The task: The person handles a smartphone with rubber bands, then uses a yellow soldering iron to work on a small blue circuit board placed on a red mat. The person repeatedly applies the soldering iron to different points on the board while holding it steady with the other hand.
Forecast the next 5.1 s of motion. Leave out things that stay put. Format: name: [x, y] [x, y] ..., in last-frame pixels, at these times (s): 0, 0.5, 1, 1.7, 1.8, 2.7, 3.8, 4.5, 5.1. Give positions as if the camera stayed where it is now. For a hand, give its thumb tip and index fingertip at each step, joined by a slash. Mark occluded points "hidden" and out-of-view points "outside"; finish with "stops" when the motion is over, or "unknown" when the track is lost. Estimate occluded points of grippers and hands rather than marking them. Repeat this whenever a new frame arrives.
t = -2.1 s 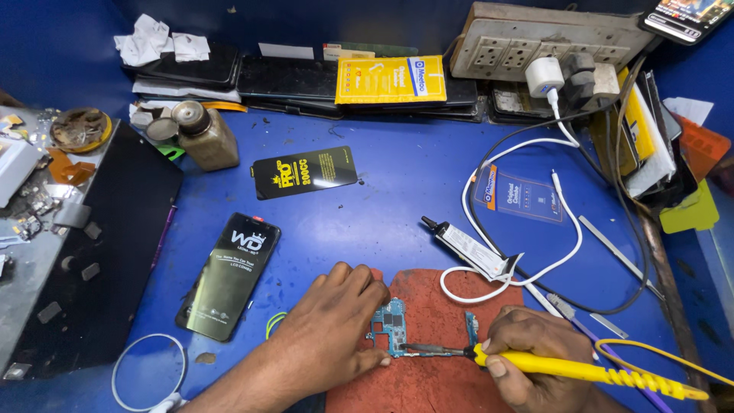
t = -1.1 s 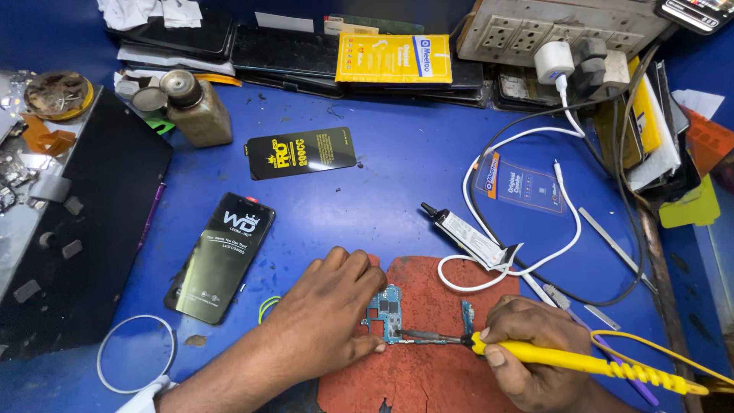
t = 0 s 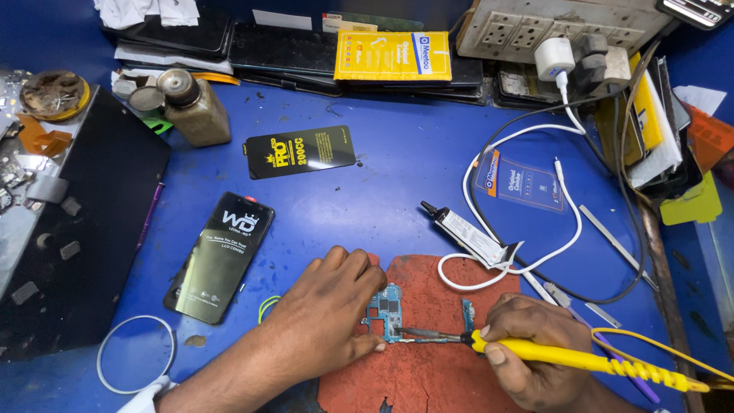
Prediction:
yellow soldering iron: [554, 356] [553, 353] [562, 357] [562, 363] [560, 362] [553, 361] [546, 354] [541, 354] [539, 351]
right hand: [490, 340]/[493, 331] [489, 335]/[492, 328] [495, 342]/[506, 331] [497, 344]/[511, 330] [494, 344]/[507, 331] [485, 342]/[500, 331] [482, 337]/[495, 327] [478, 337]/[490, 324] [482, 336]/[493, 331]

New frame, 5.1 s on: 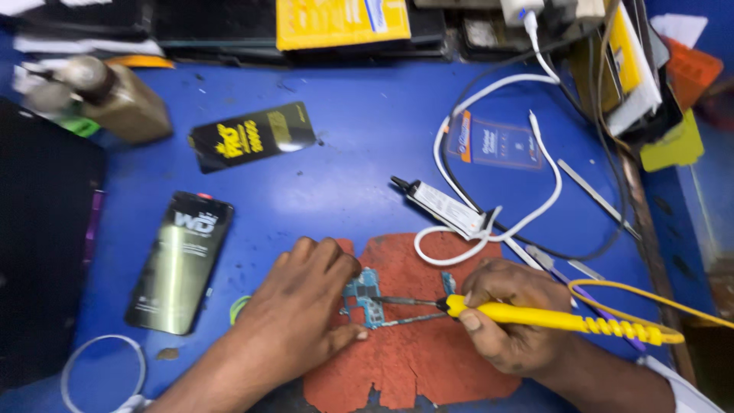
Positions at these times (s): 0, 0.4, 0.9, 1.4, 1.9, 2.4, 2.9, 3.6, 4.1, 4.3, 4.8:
yellow soldering iron: [524, 315] [524, 312] [524, 312] [533, 304] [526, 309] [530, 307] [528, 306] [521, 304] stops
left hand: [359, 339]/[358, 267] [365, 335]/[359, 266] [365, 336]/[359, 266] [361, 327]/[356, 262] [365, 336]/[360, 267] [366, 335]/[359, 266] [365, 334]/[357, 267] [364, 336]/[358, 267] [365, 335]/[358, 265] [362, 333]/[353, 265] [310, 222]/[140, 153]

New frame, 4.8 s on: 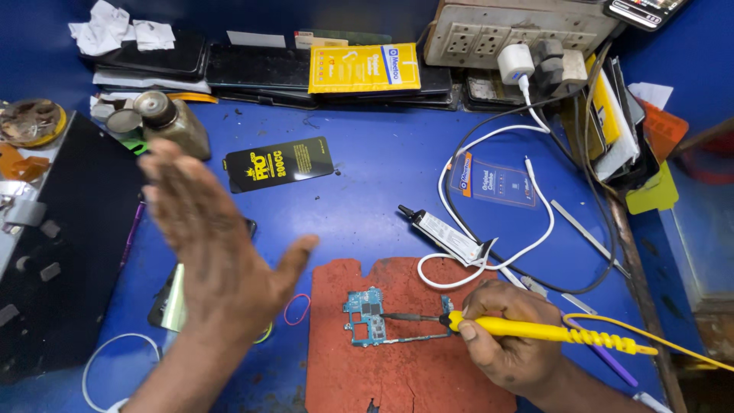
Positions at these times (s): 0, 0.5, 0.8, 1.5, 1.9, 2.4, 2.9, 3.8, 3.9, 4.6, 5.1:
yellow soldering iron: [521, 329] [520, 328] [521, 330] [524, 331] [526, 334] [525, 340] [524, 339] [529, 338] [531, 342] [526, 350] [525, 343]
left hand: [324, 241]/[191, 169] [300, 233]/[156, 168] [290, 226]/[186, 147] [355, 296]/[358, 242] [367, 346]/[375, 280] [360, 357]/[375, 282] [360, 358]/[368, 281] [358, 353]/[367, 283] [357, 354]/[365, 284] [353, 355]/[357, 290] [360, 354]/[365, 284]

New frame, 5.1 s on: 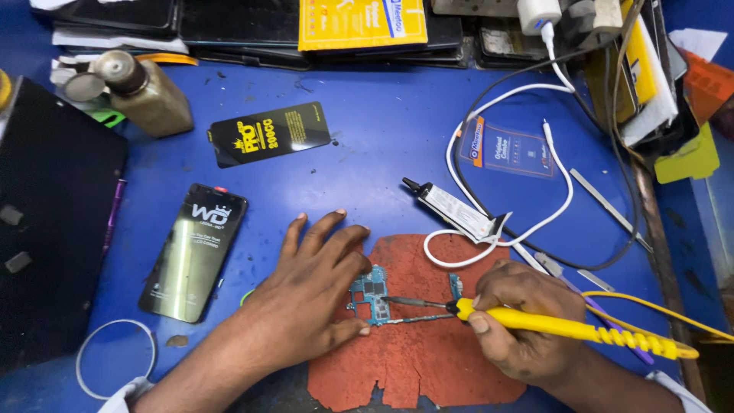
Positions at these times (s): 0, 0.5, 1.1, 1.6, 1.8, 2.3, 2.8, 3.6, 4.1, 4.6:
yellow soldering iron: [538, 324] [535, 319] [524, 318] [525, 324] [532, 329] [548, 334] [552, 339] [535, 340] stops
right hand: [472, 307]/[487, 298] [472, 307]/[485, 300] [461, 309]/[471, 301] [465, 312]/[475, 304] [466, 312]/[479, 304] [475, 315]/[490, 304] [479, 321]/[493, 307] [464, 324]/[483, 315] stops

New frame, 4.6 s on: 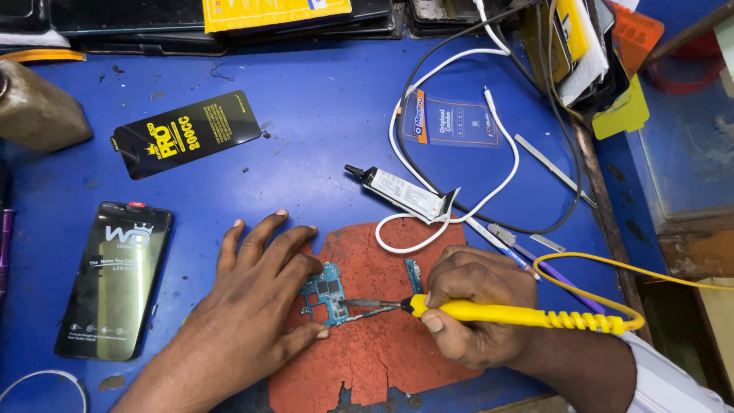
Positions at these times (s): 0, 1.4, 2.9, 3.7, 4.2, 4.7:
yellow soldering iron: [491, 313] [497, 313] [517, 317] stops
right hand: [424, 310]/[441, 298] [428, 307]/[444, 298] [444, 307]/[460, 291] stops

